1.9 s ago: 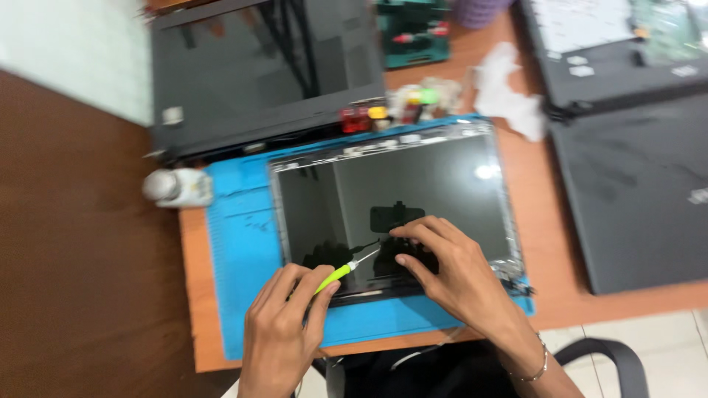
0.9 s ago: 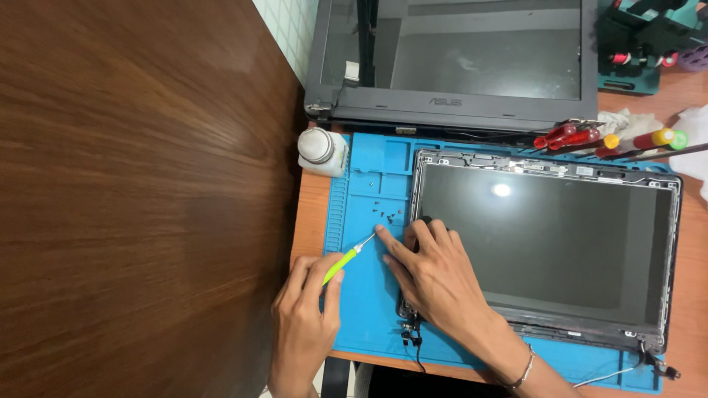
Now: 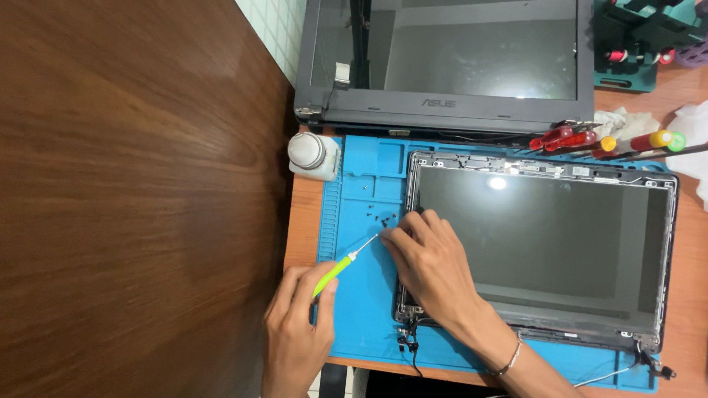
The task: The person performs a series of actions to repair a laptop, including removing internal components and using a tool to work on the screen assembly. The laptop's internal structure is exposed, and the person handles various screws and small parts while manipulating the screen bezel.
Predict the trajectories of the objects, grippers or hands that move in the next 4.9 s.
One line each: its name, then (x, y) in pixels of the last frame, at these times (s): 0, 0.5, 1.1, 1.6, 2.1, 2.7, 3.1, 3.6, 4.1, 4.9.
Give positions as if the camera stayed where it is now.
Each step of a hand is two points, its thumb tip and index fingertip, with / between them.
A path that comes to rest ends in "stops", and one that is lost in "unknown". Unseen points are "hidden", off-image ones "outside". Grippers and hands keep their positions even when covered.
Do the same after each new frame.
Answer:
lime green precision screwdriver: (337, 269) (350, 248) (371, 266) (409, 291) (517, 331) outside outside (705, 387) (699, 381) (688, 372)
left hand: (331, 281)/(331, 263) (346, 258)/(346, 241) (362, 276)/(361, 263) (398, 301)/(396, 287) (504, 341)/(509, 320) outside outside/(686, 394) (685, 393)/(699, 390) outside (689, 380)/(680, 371)
right hand: (388, 247)/(384, 233) (403, 238)/(405, 220) (410, 247)/(410, 227) (451, 266)/(451, 255) (539, 321)/(551, 290) (703, 375)/(702, 347) (682, 380)/(689, 349) (668, 376)/(684, 345) (670, 373)/(679, 342) (694, 370)/(694, 343)

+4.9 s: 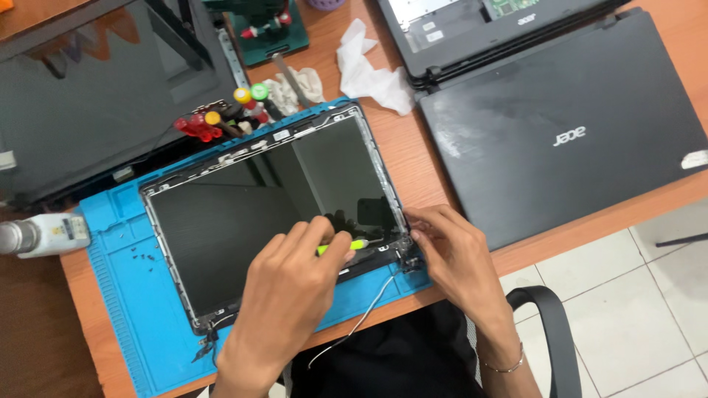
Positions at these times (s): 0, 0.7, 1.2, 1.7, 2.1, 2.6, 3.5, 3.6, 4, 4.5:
lime green precision screwdriver: (346, 247) (142, 314) (87, 324) (75, 320) (68, 319) (113, 321) (201, 296) (213, 293) (258, 275) (295, 258)
left hand: (350, 253)/(340, 249) (139, 324)/(130, 312) (87, 333)/(81, 320) (72, 330)/(70, 317) (68, 329)/(62, 317) (109, 332)/(100, 322) (189, 306)/(185, 295) (200, 302)/(197, 293) (245, 283)/(242, 274) (288, 267)/(282, 257)
right hand: (413, 232)/(407, 210) (218, 271)/(205, 245) (130, 312)/(107, 276) (130, 305)/(111, 270) (143, 290)/(119, 255) (169, 279)/(163, 265) (255, 261)/(260, 254) (267, 259)/(270, 250) (313, 247)/(310, 240) (349, 241)/(343, 232)

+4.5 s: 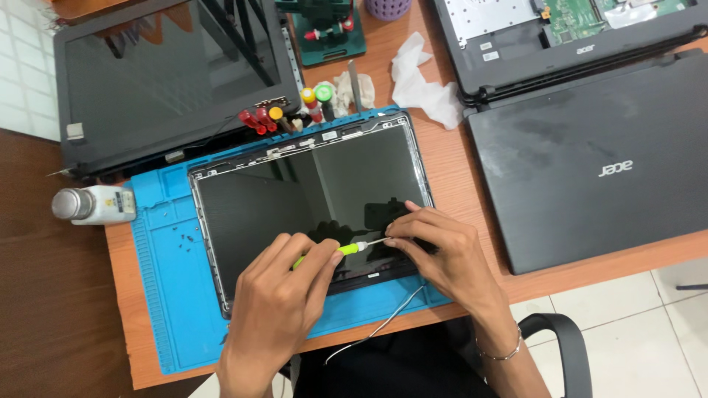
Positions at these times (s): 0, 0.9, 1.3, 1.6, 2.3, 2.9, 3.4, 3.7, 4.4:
lime green precision screwdriver: (344, 251) (420, 256) (429, 254) (421, 256) hidden hidden hidden hidden hidden
left hand: (336, 258)/(332, 247) (426, 261)/(405, 269) (431, 257)/(414, 264) (419, 265)/(422, 260) (422, 267)/(421, 258) (437, 275)/(437, 268) (436, 270)/(433, 263) (432, 267)/(429, 257) (421, 267)/(421, 256)
right hand: (393, 241)/(389, 231) (452, 245)/(448, 220) (448, 254)/(446, 226) stops

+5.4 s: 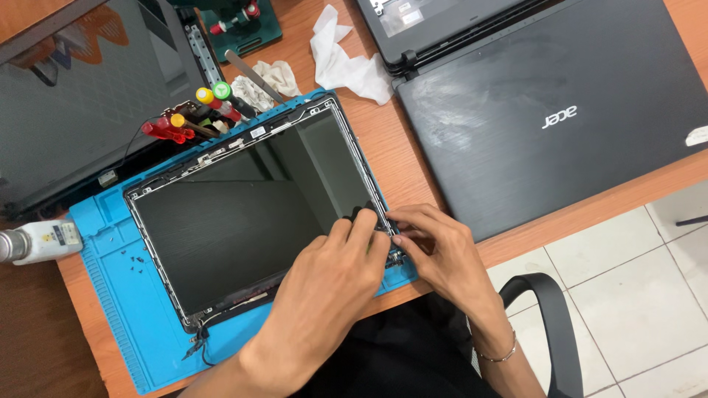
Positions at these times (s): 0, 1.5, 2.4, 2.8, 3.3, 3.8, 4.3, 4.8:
lime green precision screwdriver: hidden (348, 238) (339, 237) (337, 239) (340, 240) (344, 246) (359, 252) (366, 252)
left hand: (358, 267)/(365, 245) (339, 245)/(331, 247) (333, 242)/(332, 233) (329, 244)/(329, 237) (333, 245)/(331, 239) (340, 254)/(336, 245) (345, 265)/(350, 256) (354, 263)/(359, 252)
right hand: (394, 239)/(387, 212) (397, 239)/(393, 229) (397, 238)/(393, 230) (397, 239)/(394, 231) (394, 245)/(393, 235) (394, 245)/(391, 234) (397, 241)/(387, 225) (396, 242)/(388, 223)

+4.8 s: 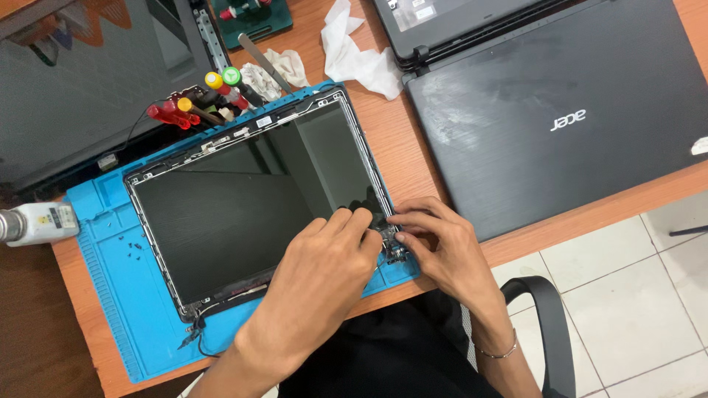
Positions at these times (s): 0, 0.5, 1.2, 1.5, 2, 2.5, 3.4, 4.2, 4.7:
lime green precision screwdriver: (370, 245) (378, 246) hidden hidden hidden (379, 246) (360, 238) (356, 238) (349, 240)
left hand: (356, 256)/(362, 245) (371, 265)/(381, 239) (377, 260)/(377, 248) (385, 259)/(384, 241) (368, 252)/(365, 240) (371, 262)/(382, 234) (361, 247)/(350, 239) (356, 247)/(342, 242) (351, 250)/(338, 242)
right hand: (398, 237)/(390, 218) (400, 236)/(390, 216) (400, 236)/(393, 218) (402, 236)/(395, 219) (397, 237)/(390, 219) (400, 237)/(391, 217) (402, 240)/(395, 231) (396, 246)/(394, 239) (399, 244)/(397, 237)

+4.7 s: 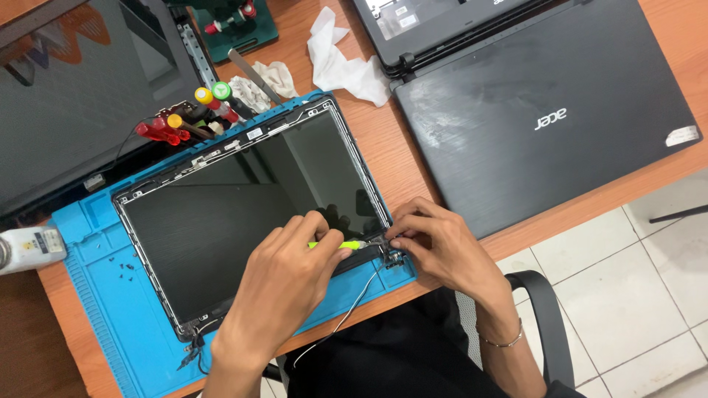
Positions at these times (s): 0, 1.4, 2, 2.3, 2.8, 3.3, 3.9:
lime green precision screwdriver: (344, 245) (258, 275) (81, 356) (71, 356) (66, 353) (40, 334) (79, 333)
left hand: (346, 254)/(333, 248) (258, 281)/(250, 274) (78, 367)/(72, 356) (68, 368)/(64, 355) (61, 365)/(58, 354) (40, 343)/(34, 334) (74, 344)/(66, 336)
right hand: (392, 246)/(390, 239) (324, 264)/(315, 245) (162, 312)/(149, 286) (135, 325)/(107, 297) (132, 320)/(106, 297) (130, 305)/(103, 284) (142, 290)/(130, 269)

